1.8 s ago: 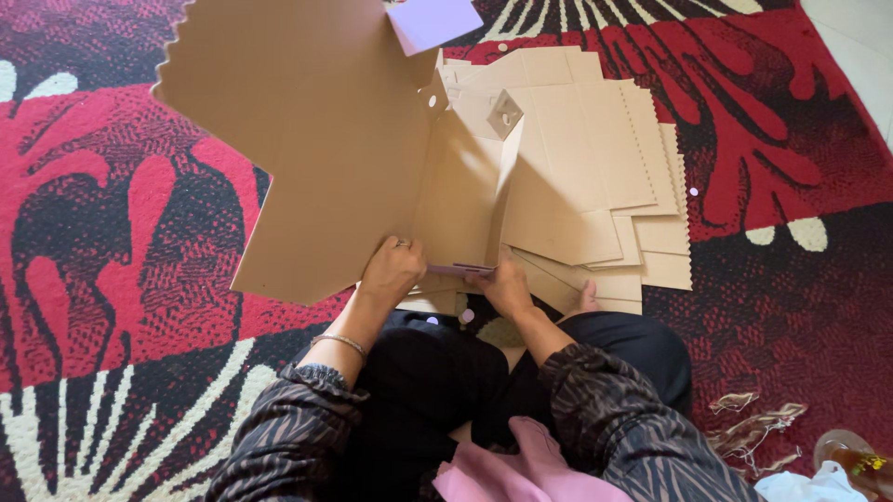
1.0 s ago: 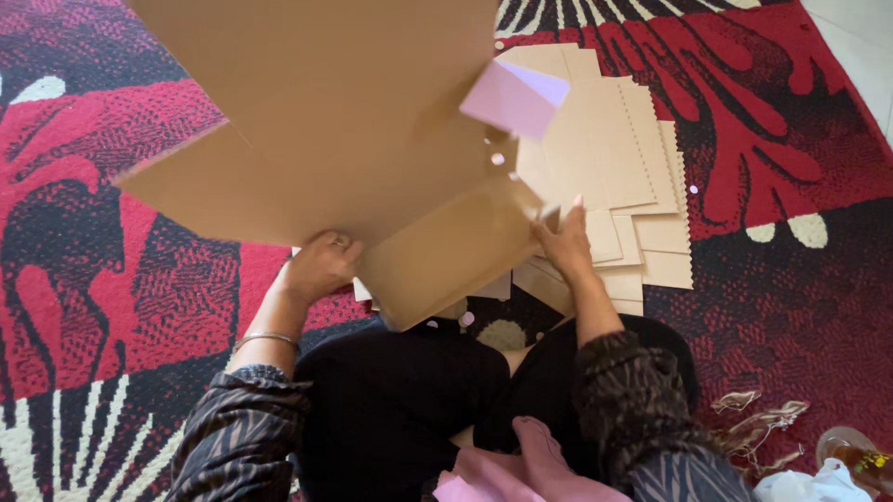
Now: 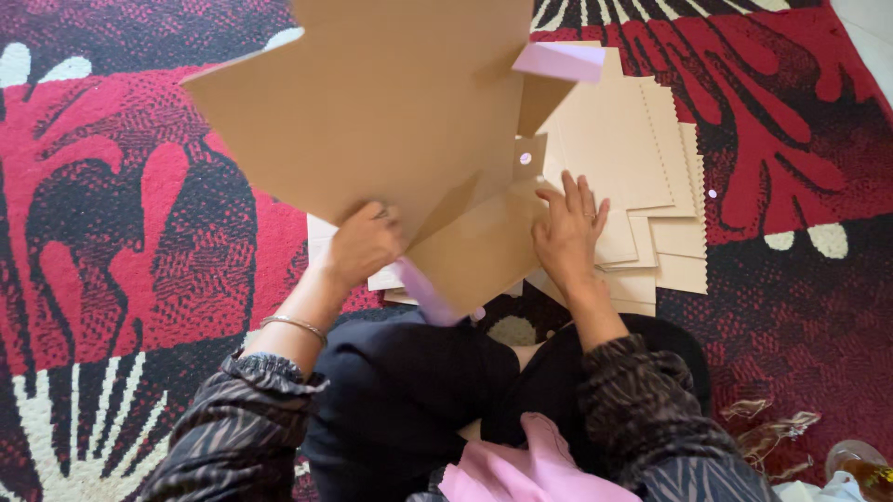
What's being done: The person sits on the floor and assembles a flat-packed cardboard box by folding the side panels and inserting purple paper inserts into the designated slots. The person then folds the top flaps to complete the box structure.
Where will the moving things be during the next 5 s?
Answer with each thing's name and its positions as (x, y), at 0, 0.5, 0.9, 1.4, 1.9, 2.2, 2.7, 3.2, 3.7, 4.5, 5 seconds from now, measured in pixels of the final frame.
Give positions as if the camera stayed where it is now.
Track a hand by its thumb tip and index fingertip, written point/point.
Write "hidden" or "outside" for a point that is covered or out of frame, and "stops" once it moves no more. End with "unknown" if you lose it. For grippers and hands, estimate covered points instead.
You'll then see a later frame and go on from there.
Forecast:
brown and purple cardboard box: (426, 167) (463, 165) (472, 166) (475, 166) (481, 187) (480, 193) (473, 193) (471, 192) (463, 193) stops
left hand: (388, 244)/(384, 245) (481, 253)/(483, 256) (478, 253)/(487, 255) (502, 255)/(505, 255) (524, 303)/(526, 276) (518, 308)/(520, 293) (525, 295)/(521, 290) (528, 294)/(524, 289) (518, 289)/(516, 280) (526, 281)/(518, 278) (530, 283)/(520, 284)
right hand: (532, 217)/(536, 186) (537, 290)/(544, 255) (541, 289)/(557, 263) (535, 295)/(549, 283) (533, 316)/(540, 311) (537, 327)/(543, 325) (535, 321)/(540, 316) (529, 315)/(539, 316) (529, 309)/(533, 310) (528, 305)/(532, 303) (534, 305)/(540, 304)

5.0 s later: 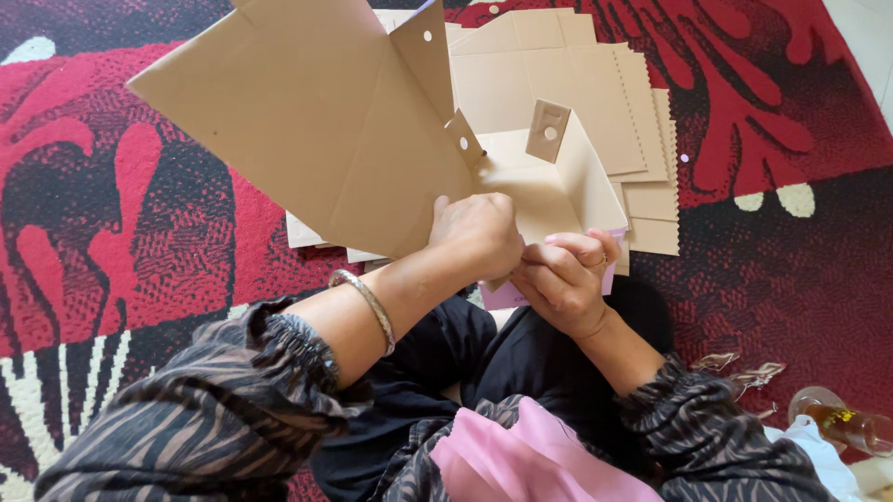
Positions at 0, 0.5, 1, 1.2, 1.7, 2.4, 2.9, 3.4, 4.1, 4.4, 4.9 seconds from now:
brown and purple cardboard box: (435, 160) (438, 157) (438, 157) (449, 155) (457, 141) (445, 141) (439, 148) (443, 149) (445, 147) (453, 132) (452, 126)
left hand: (505, 249)/(496, 250) (489, 268)/(491, 248) (496, 250)/(494, 241) (500, 239)/(498, 226) (506, 222)/(503, 207) (489, 221)/(486, 211) (481, 229)/(489, 227) (486, 239)/(491, 231) (474, 236)/(484, 223) (456, 228)/(457, 230) (454, 223)/(450, 221)
right hand: (510, 269)/(515, 268) (505, 272)/(510, 270) (499, 269)/(507, 265) (492, 267)/(498, 262) (492, 239)/(495, 229) (497, 234)/(507, 232) (498, 213)/(489, 221) (497, 229)/(482, 228) (507, 218)/(497, 219) (481, 243)/(483, 227) (468, 237)/(476, 231)

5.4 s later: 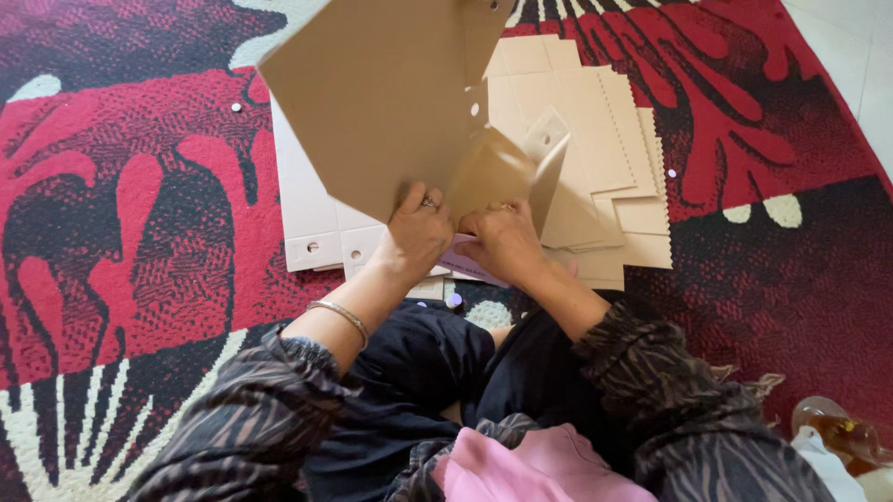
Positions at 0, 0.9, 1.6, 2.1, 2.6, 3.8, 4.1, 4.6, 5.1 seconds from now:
brown and purple cardboard box: (446, 132) (433, 115) (435, 118) (426, 114) (375, 135) (367, 141) (379, 123) (410, 126) (428, 118)
left hand: (439, 229)/(436, 223) (443, 245)/(449, 216) (436, 242)/(448, 234) (436, 232)/(448, 229) (447, 226)/(455, 219) (458, 228)/(459, 225) (428, 238)/(432, 242) (413, 254)/(432, 225) (366, 242)/(359, 234)
right hand: (457, 252)/(459, 233) (451, 241)/(446, 226) (473, 237)/(469, 227) (471, 228)/(474, 217) (469, 215)/(471, 209) (465, 230)/(468, 227) (491, 217)/(485, 192) (468, 226)/(465, 219) (484, 196)/(483, 197)

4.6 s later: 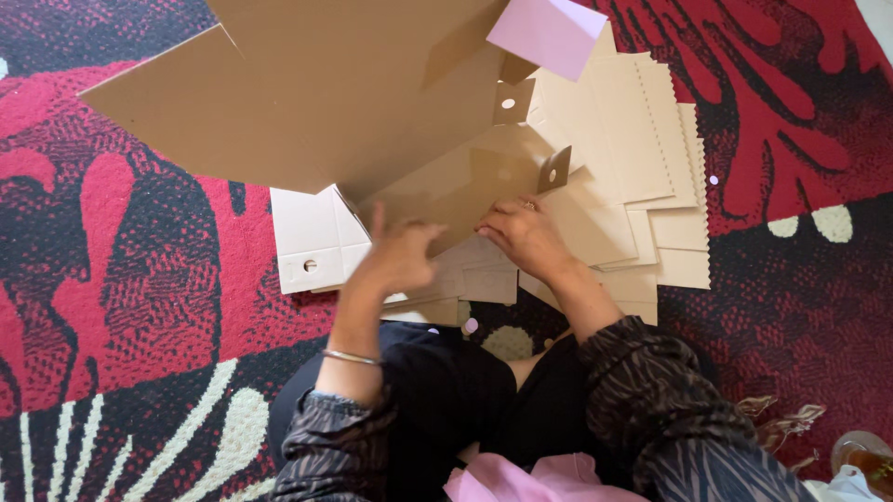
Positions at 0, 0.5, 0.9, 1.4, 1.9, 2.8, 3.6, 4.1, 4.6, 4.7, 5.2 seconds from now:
brown and purple cardboard box: (419, 119) (440, 111) (462, 110) (500, 118) (484, 112) (459, 113) (428, 121) (426, 121) (426, 121) (427, 121) (404, 122)
left hand: (420, 262)/(441, 230) (369, 245)/(361, 236) (398, 217)/(417, 213) (458, 232)/(458, 214) (461, 239)/(448, 206) (460, 244)/(440, 228) (436, 250)/(446, 244) (442, 254)/(446, 257) (442, 255)/(449, 256) (449, 259)/(450, 260) (461, 247)/(463, 245)
right hand: (482, 233)/(478, 224) (501, 201)/(499, 201) (516, 200)/(525, 187) (483, 223)/(507, 212) (482, 233)/(501, 219) (474, 243)/(479, 230) (488, 260)/(486, 245) (480, 257)/(479, 251) (477, 257)/(475, 250) (479, 254)/(477, 246) (482, 227)/(491, 215)

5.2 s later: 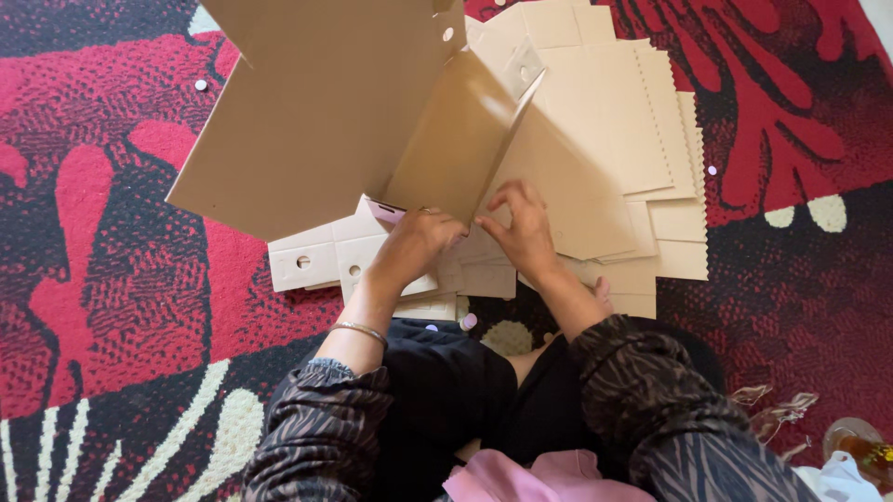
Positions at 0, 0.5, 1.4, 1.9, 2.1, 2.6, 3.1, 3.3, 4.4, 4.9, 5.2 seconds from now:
brown and purple cardboard box: (398, 112) (387, 106) (376, 113) (376, 112) (375, 111) (371, 108) (391, 101) (387, 98) (447, 115) (443, 109) (430, 101)
left hand: (458, 240)/(460, 238) (464, 232)/(462, 224) (465, 230)/(475, 220) (462, 225)/(477, 215) (463, 225)/(475, 215) (460, 224)/(471, 216) (434, 242)/(435, 242) (408, 234)/(414, 239) (474, 271)/(470, 247) (469, 248)/(456, 249) (449, 243)/(440, 242)
right hand: (479, 219)/(488, 207) (467, 235)/(475, 220) (465, 232)/(471, 228) (460, 233)/(471, 226) (457, 232)/(468, 225) (455, 230)/(463, 224) (529, 176)/(569, 107) (523, 165)/(530, 104) (500, 245)/(485, 216) (486, 235)/(478, 217) (528, 267)/(498, 210)

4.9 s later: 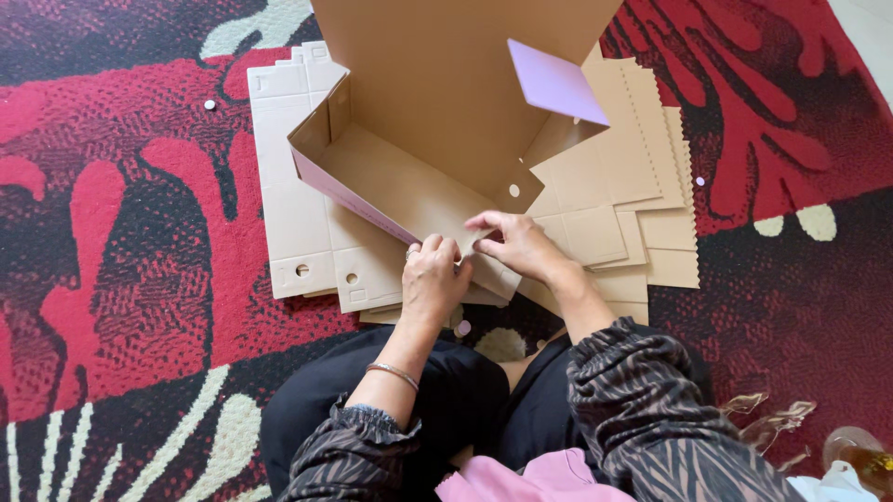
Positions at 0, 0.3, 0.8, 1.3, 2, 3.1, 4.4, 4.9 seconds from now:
brown and purple cardboard box: (440, 125) (427, 118) (406, 123) (410, 122) (429, 137) (467, 132) (500, 137) (493, 137)
left hand: (466, 259)/(453, 259) (446, 254)/(438, 253) (403, 226)/(394, 223) (402, 230)/(390, 234) (364, 229)/(349, 238) (409, 232)/(397, 235) (446, 261)/(445, 252) (441, 243)/(433, 247)
right hand: (482, 246)/(474, 229) (525, 278)/(495, 223) (486, 256)/(476, 230) (524, 236)/(485, 215) (526, 182)/(515, 172) (492, 224)/(501, 198) (470, 251)/(467, 239) (462, 260)/(462, 260)

